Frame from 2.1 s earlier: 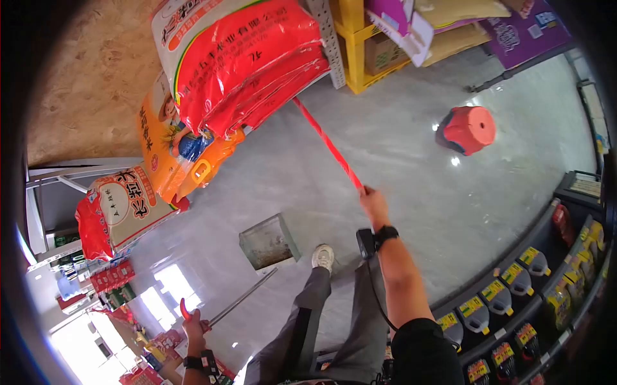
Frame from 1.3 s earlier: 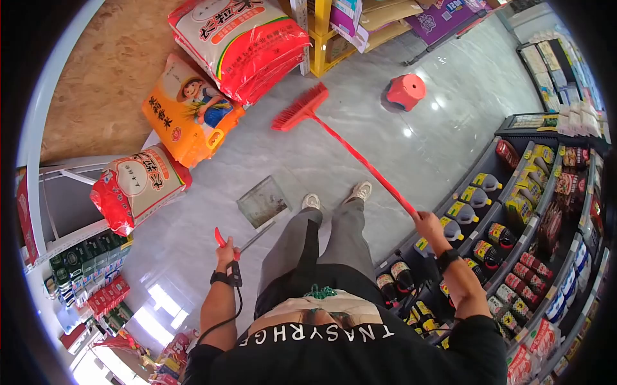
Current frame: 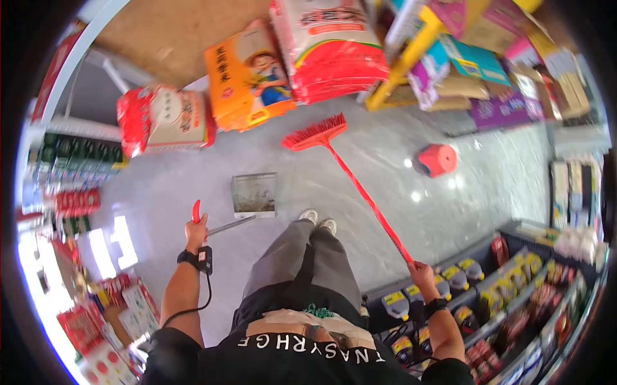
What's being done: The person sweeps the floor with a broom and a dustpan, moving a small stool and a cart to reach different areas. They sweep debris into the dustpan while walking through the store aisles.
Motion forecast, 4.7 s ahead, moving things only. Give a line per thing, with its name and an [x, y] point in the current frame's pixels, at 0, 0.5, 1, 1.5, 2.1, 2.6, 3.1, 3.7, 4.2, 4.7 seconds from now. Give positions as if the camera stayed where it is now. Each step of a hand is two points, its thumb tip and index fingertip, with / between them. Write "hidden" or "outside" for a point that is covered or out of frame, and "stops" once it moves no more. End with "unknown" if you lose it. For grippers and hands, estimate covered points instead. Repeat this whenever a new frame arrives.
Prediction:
red broom: [344, 167] [257, 162] [245, 144] [266, 139] [330, 145] [341, 128] [334, 120] [333, 172] [311, 153] [275, 145]
long-handled metal dustpan: [255, 195] [220, 203] [224, 193] [236, 191] [242, 193] [247, 197] [248, 196] [238, 201] [232, 202] [239, 195]
left hand: [206, 214]/[205, 226] [187, 234]/[189, 244] [181, 234]/[183, 243] [181, 234]/[184, 242] [182, 232]/[183, 241] [178, 232]/[180, 241] [180, 233]/[182, 238] [186, 230]/[185, 237] [183, 231]/[184, 238] [180, 233]/[182, 241]
right hand: [410, 263]/[413, 263] [344, 217]/[349, 216] [295, 179]/[298, 179] [280, 147]/[282, 149] [365, 235]/[367, 240] [358, 194]/[358, 200] [348, 160]/[347, 161] [361, 274]/[363, 276] [351, 257]/[355, 257] [302, 175]/[303, 177]

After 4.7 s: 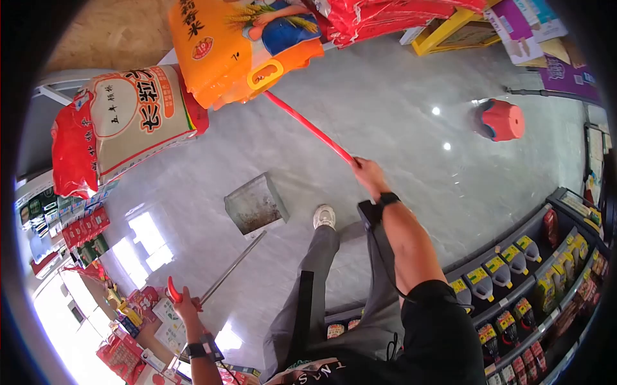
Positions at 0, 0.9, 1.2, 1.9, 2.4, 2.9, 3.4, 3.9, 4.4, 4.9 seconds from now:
red broom: [299, 117] [467, 191] [523, 256] [578, 241] [593, 199] [592, 198] [591, 196] [587, 199] [576, 190] [576, 143]
long-handled metal dustpan: [255, 205] [270, 227] [321, 218] [436, 174] [427, 143] [431, 151] [440, 177] [431, 180] [416, 185] [393, 224]
small red plastic stool: [501, 120] [501, 120] [501, 120] [501, 120] [501, 120] [530, 127] [574, 142] [574, 139] [560, 130] [373, 82]
left hand: [184, 286]/[190, 295] [204, 279]/[208, 295] [238, 262]/[237, 279] [364, 187]/[347, 211] [367, 161]/[356, 187] [377, 188]/[364, 212] [383, 212]/[371, 235] [371, 219]/[360, 241] [336, 257]/[329, 279] [343, 359]/[341, 371]
right hand: [351, 161]/[352, 162] [523, 298]/[521, 304] [539, 337]/[535, 344] [556, 326]/[549, 332] [590, 277]/[584, 286] unknown

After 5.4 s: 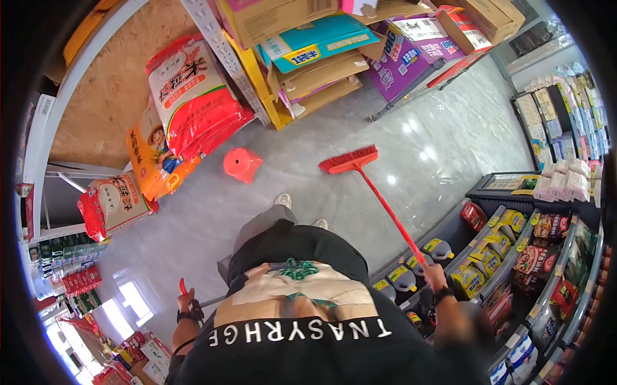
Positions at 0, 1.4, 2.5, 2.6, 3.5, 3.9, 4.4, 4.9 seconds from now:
red broom: [373, 189] [376, 193] [381, 167] [377, 151] [450, 152] [469, 125] [433, 111] [430, 100]
long-handled metal dustpan: [226, 268] [239, 205] [231, 198] stops
wire cart loaded with cartons: [429, 53] [429, 53] [429, 53] [429, 53] [429, 53] [465, 57] [434, 57] [424, 63]
left hand: [194, 289]/[190, 299] [186, 229]/[175, 228] [234, 171]/[230, 172] [258, 145]/[253, 146] [457, 77]/[456, 74] [445, 64]/[441, 60] [438, 60]/[438, 58] [451, 61]/[447, 58]
right hand: [424, 262]/[426, 275] [426, 287]/[428, 293] [407, 253]/[405, 258] [401, 219]/[400, 226] [428, 225]/[419, 237] [458, 173]/[453, 181] [437, 165]/[434, 172] [430, 134]/[427, 139]

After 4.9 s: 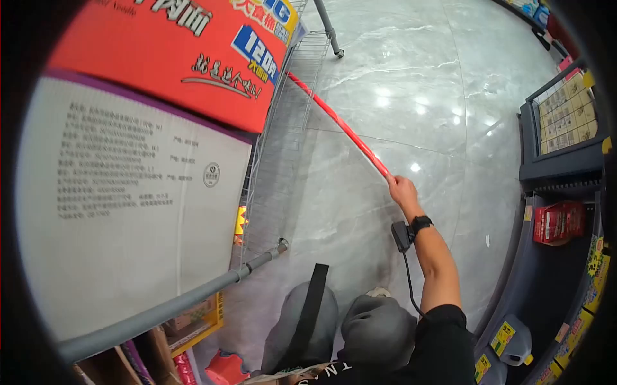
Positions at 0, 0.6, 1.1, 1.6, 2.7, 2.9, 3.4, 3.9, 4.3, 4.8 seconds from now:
red broom: [326, 108] [354, 178] [338, 188] [338, 178] [430, 370] [461, 338] [512, 15] [563, 166] outside outside
wire cart loaded with cartons: [169, 120] [157, 164] [153, 234] [163, 228] hidden hidden [69, 67] [64, 58] hidden hidden
right hand: [388, 175]/[393, 183] [448, 308]/[451, 310] [449, 290]/[454, 295] [464, 275]/[470, 281] unknown

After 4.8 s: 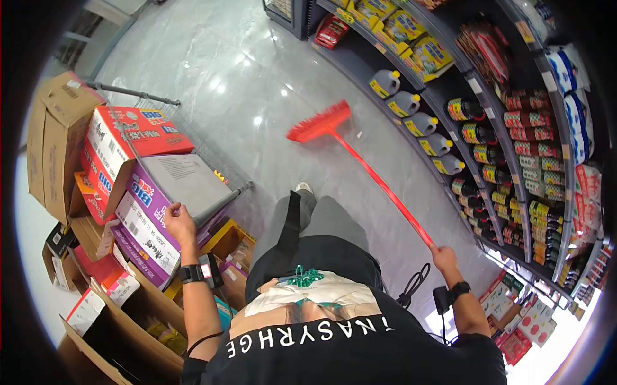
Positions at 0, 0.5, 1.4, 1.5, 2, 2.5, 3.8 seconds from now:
red broom: [359, 160] [333, 173] [381, 226] [390, 227] [336, 142] [230, 53] outside
left hand: [182, 206]/[179, 206] [180, 207]/[177, 204] [176, 203]/[174, 198] [175, 204]/[174, 198] [178, 210]/[178, 206] [183, 212]/[181, 210] [124, 51]/[123, 63]
right hand: [430, 243]/[435, 253] [397, 215]/[405, 219] [433, 271]/[438, 275] [441, 274]/[447, 278] [425, 200]/[432, 203] [321, 61]/[337, 65] outside

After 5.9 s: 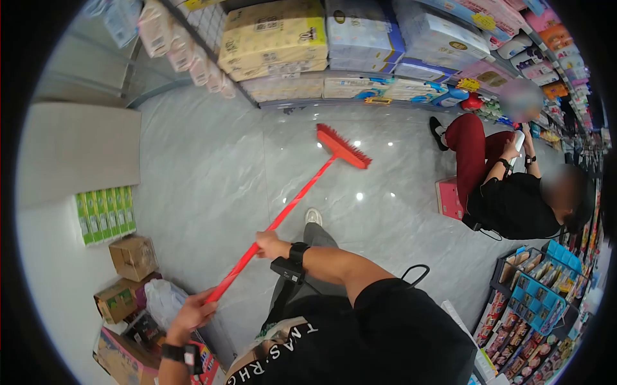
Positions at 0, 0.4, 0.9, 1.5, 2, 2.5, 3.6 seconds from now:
red broom: [308, 185] [327, 196] [334, 143] [241, 271] [304, 297] [306, 342] [395, 293]
left hand: [217, 305]/[220, 293] [234, 294]/[235, 277] [273, 194]/[270, 185] outside [311, 376]/[305, 370] outside [417, 384]/[406, 384]
right hand: [251, 239]/[254, 241] [287, 218]/[285, 222] [320, 158]/[318, 164] [252, 320]/[260, 325] [299, 290]/[305, 293] [301, 350]/[302, 350] [368, 319]/[372, 317]

